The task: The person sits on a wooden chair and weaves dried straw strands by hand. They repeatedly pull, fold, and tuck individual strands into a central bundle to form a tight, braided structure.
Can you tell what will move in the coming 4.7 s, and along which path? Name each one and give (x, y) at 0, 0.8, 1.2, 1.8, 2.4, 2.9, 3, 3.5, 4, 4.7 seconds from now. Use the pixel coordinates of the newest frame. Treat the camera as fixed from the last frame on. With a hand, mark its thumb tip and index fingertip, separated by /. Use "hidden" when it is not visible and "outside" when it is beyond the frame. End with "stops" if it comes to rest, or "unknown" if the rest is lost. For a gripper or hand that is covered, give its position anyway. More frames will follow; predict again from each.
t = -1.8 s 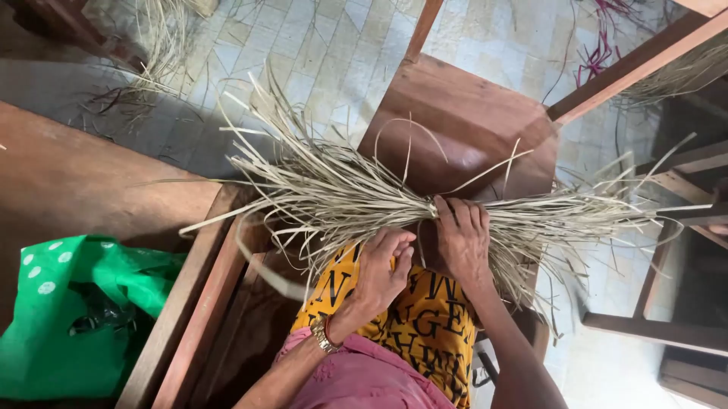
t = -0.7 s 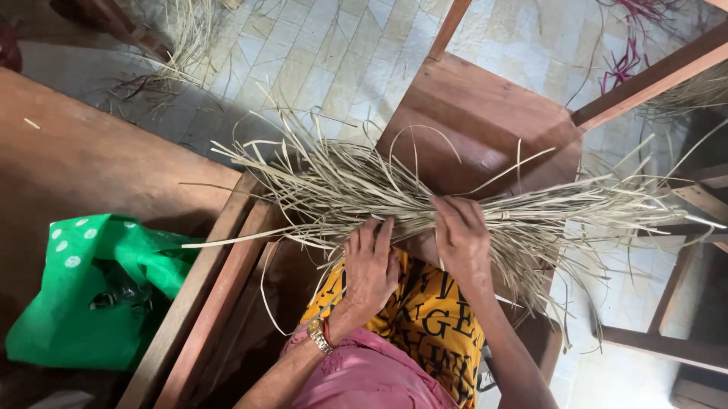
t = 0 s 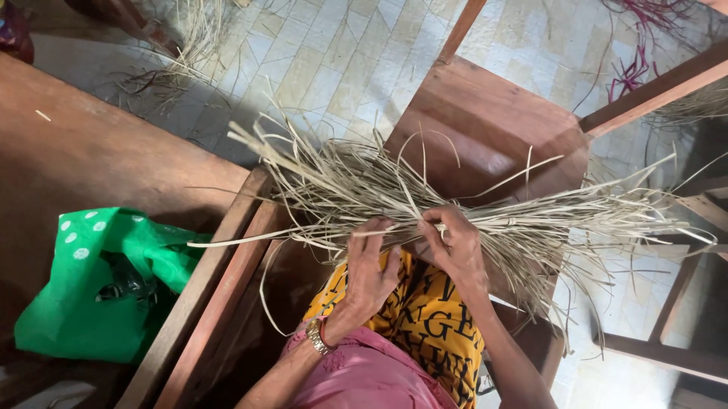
small bunch of long dried straw strands: (375, 202) (430, 204) (423, 213) (399, 194) (415, 221) (454, 229) (454, 227) (449, 216) (431, 214) (398, 208)
left hand: (392, 250)/(394, 224) (444, 238)/(448, 223) (436, 224)/(442, 215) (413, 199)/(425, 199) (427, 205)/(443, 208) (469, 240)/(473, 246) (466, 233)/(470, 240) (471, 231)/(470, 247) (450, 220)/(460, 227) (406, 215)/(422, 220)
right hand: (418, 223)/(421, 217) (440, 248)/(439, 246) (441, 245)/(440, 243) (441, 248)/(439, 246) (440, 265)/(439, 264) (467, 248)/(461, 253) (466, 250)/(459, 254) (464, 248)/(458, 255) (459, 243)/(455, 241) (461, 222)/(463, 200)

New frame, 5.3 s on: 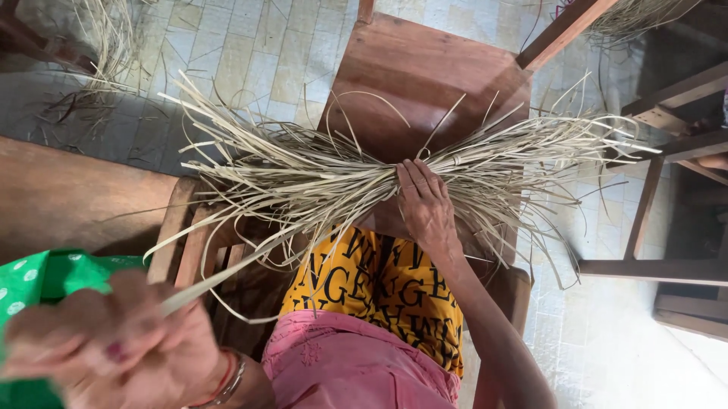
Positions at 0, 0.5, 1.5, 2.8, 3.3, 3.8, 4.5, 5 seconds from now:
small bunch of long dried straw strands: (233, 270) (235, 330) (444, 213) hidden hidden (379, 118) (326, 145) (331, 137)
left hand: (62, 345)/(65, 365) (204, 392)/(198, 381) (390, 255)/(396, 265) unknown
right hand: (404, 190)/(399, 165) (403, 192)/(400, 166) (504, 167)/(493, 168) (408, 194)/(401, 166) (363, 173)/(380, 132) (368, 148)/(357, 147) (310, 167)/(288, 183) (451, 152)/(430, 152)

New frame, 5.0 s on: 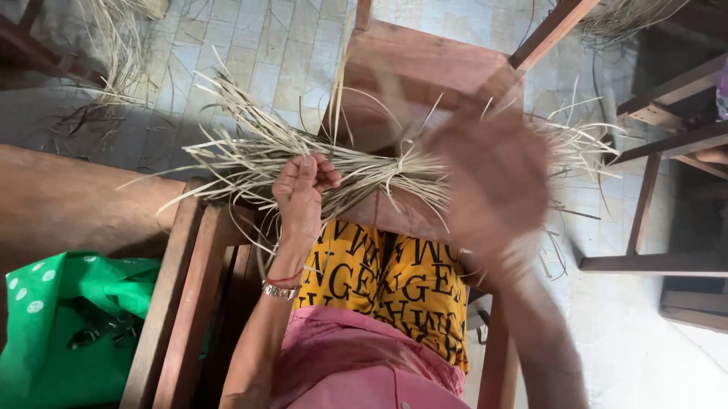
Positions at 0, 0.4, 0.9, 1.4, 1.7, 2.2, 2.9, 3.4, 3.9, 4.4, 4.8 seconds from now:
small bunch of long dried straw strands: (332, 136) (339, 163) (429, 215) (469, 220) (469, 220) (467, 217) (465, 216) (465, 217) (463, 217) (467, 219) (460, 221)
left hand: (312, 160)/(322, 161) (346, 177)/(360, 183) (408, 228)/(412, 247) (403, 265)/(405, 283) (397, 277)/(400, 287) (384, 287)/(387, 299) (366, 298)/(367, 311) (363, 299)/(362, 312) (361, 303)/(361, 317) (344, 319)/(353, 315) (335, 315)/(344, 318)
right hand: (443, 142)/(424, 143) (387, 236)/(368, 233) (413, 216)/(398, 219) (484, 171)/(477, 182) (483, 172)/(486, 178) (494, 169)/(500, 178) (492, 168)/(500, 179) (496, 168)/(500, 175) (500, 165)/(498, 172) (510, 163)/(507, 171) (512, 162)/(517, 176)

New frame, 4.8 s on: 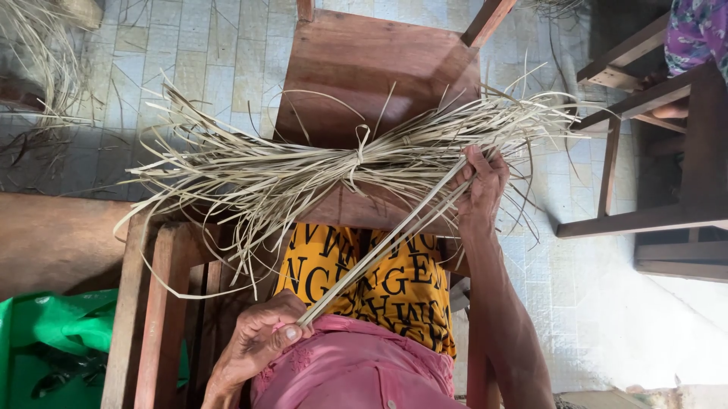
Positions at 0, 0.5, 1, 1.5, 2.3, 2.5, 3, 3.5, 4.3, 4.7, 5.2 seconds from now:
small bunch of long dried straw strands: (421, 214) (417, 216) (397, 219) (377, 212) (386, 156) (391, 151) (382, 163) (383, 163) (367, 167) stops
left hand: (300, 330)/(310, 331) (281, 337)/(286, 338) (217, 344)/(239, 348) (158, 339)/(176, 345) (379, 205)/(390, 210) (375, 208)/(383, 215) (375, 214)/(379, 209) (373, 217)/(372, 224) (376, 224)/(365, 244) (374, 221)/(368, 239) (374, 207)/(380, 210)
right hand: (469, 145)/(476, 159) (474, 144)/(476, 153) (476, 142)/(472, 155) (478, 143)/(479, 156) (399, 187)/(401, 166) (397, 196)/(381, 182) (397, 214)/(385, 208) (391, 219)/(389, 220) (386, 224)/(402, 238) (386, 220)/(403, 236) (391, 204)/(381, 202)

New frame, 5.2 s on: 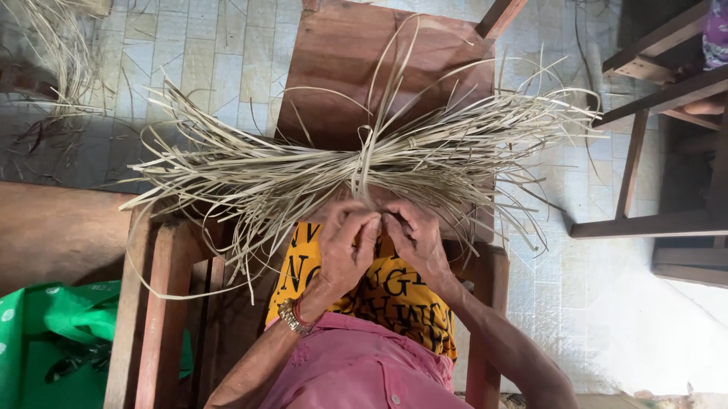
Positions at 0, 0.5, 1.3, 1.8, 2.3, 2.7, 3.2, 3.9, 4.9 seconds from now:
small bunch of long dried straw strands: (364, 176) (376, 175) (383, 173) (389, 178) (403, 185) (422, 189) (413, 204) (398, 204) (399, 196)
left hand: (370, 217)/(376, 219) (372, 220)/(377, 209) (377, 222)/(381, 219) (369, 218)/(372, 218) (350, 218)/(353, 220) (342, 231)/(343, 233) (260, 264)/(259, 267) (369, 246)/(367, 225) (374, 238)/(376, 237)
right hand: (389, 213)/(379, 210) (389, 219)/(384, 215) (389, 230)/(380, 198) (385, 229)/(381, 199) (361, 233)/(356, 219) (386, 208)/(369, 207) (412, 198)/(399, 200) (374, 235)/(368, 233) (360, 231)/(353, 223)

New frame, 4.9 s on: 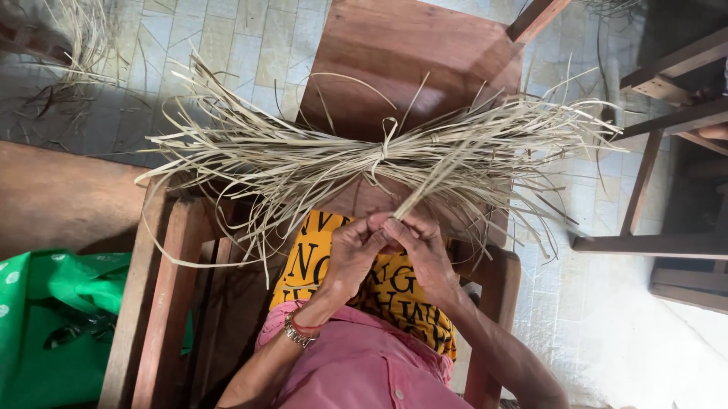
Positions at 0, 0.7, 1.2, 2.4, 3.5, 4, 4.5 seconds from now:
small bunch of long dried straw strands: (423, 187) (407, 181) (397, 173) (413, 193) (423, 204) (419, 203) (402, 189)
left hand: (394, 228)/(395, 227) (384, 228)/(388, 232) (378, 200)/(385, 202) (371, 241)/(382, 249) (360, 266)/(369, 276) (318, 249)/(328, 249) (387, 240)/(391, 230)
right hand: (382, 218)/(374, 211) (380, 219)/(379, 223) (395, 233)/(385, 233) (391, 210)/(394, 224) (447, 163)/(439, 173) (489, 163)/(487, 154) (402, 239)/(401, 225)

